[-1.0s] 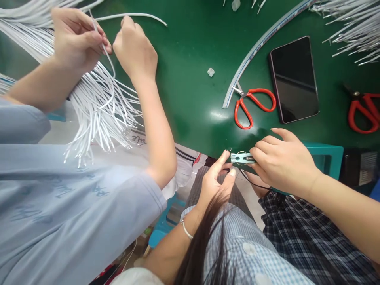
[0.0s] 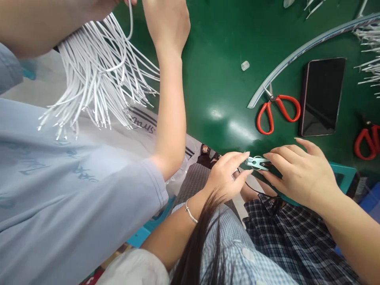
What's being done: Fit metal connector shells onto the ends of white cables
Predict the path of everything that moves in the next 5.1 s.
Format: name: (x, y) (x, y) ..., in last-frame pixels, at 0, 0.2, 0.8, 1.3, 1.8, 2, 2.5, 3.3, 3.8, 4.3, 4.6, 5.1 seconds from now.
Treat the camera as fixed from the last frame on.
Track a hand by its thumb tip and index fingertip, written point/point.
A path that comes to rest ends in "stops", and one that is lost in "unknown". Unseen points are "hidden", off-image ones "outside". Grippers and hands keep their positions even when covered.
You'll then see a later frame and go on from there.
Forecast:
light blue clip: (257, 163) (256, 163) (254, 166) (253, 164) (222, 146) (215, 140) (212, 140) (219, 147) stops
single white cable: (131, 24) (131, 24) (131, 24) (119, 23) (105, 23) (139, 78) (161, 109) (170, 120) stops
left hand: (250, 171)/(250, 155) (250, 168)/(253, 156) (250, 168)/(247, 152) outside (136, 5)/(141, 17) (181, 94)/(183, 101) (191, 133)/(195, 128) (204, 151)/(205, 148) (208, 150)/(209, 149) (206, 147)/(205, 148) (206, 145)/(203, 145) (206, 152)/(204, 151)
right hand: (261, 165)/(267, 158) (263, 165)/(268, 161) (266, 170)/(270, 165) (269, 166)/(265, 164) (237, 148)/(237, 150) (226, 142)/(227, 142) (225, 138)/(226, 140) (231, 142)/(231, 145) (232, 143)/(233, 148) (232, 143)/(232, 147) (231, 143)/(232, 147) (230, 156)/(234, 138)

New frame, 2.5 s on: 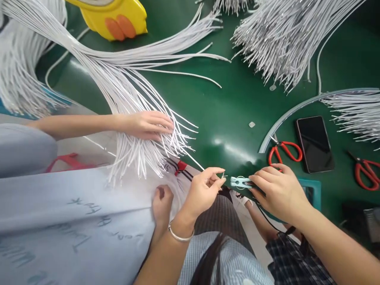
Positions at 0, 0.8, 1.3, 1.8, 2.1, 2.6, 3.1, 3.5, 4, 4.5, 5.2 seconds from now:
light blue clip: (240, 183) (247, 188) (247, 189) (247, 190) (246, 189) (248, 188) (248, 188) (248, 188) (248, 188) (248, 188) hidden
single white cable: (190, 156) (196, 163) (197, 163) (196, 164) (196, 163) (197, 165) (196, 167) (193, 166) (192, 165) (200, 156) (195, 161)
left hand: (223, 179)/(224, 172) (235, 193)/(233, 189) (238, 192)/(237, 190) (236, 189)/(234, 189) (236, 188)/(231, 186) (236, 194)/(234, 193) (233, 193)/(234, 194) (227, 198)/(226, 200) (230, 200)/(225, 193) (247, 182)/(250, 167) (237, 202)/(241, 192)
right hand: (252, 182)/(252, 182) (258, 185)/(258, 186) (259, 186)/(259, 189) (258, 185)/(258, 188) (258, 185)/(259, 188) (260, 198)/(259, 181) (281, 210)/(299, 176) (279, 210)/(301, 177) (281, 214)/(301, 179) (283, 201)/(299, 181) (245, 197)/(241, 199)

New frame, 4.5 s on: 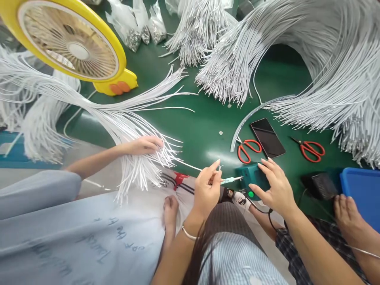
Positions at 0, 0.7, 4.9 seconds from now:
left hand: (219, 173)/(219, 163) (215, 189)/(216, 181) (174, 183)/(170, 180)
right hand: (250, 183)/(257, 166) (215, 181)/(217, 187) (232, 183)/(235, 175)

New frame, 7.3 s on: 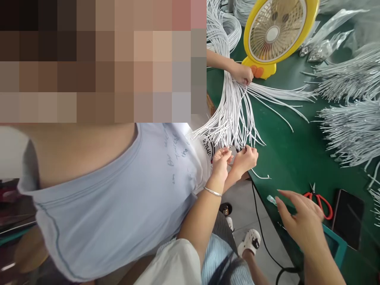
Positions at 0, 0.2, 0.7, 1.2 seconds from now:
right hand: (275, 197)/(276, 192) (242, 163)/(236, 158) (232, 161)/(224, 150) (231, 161)/(223, 149)

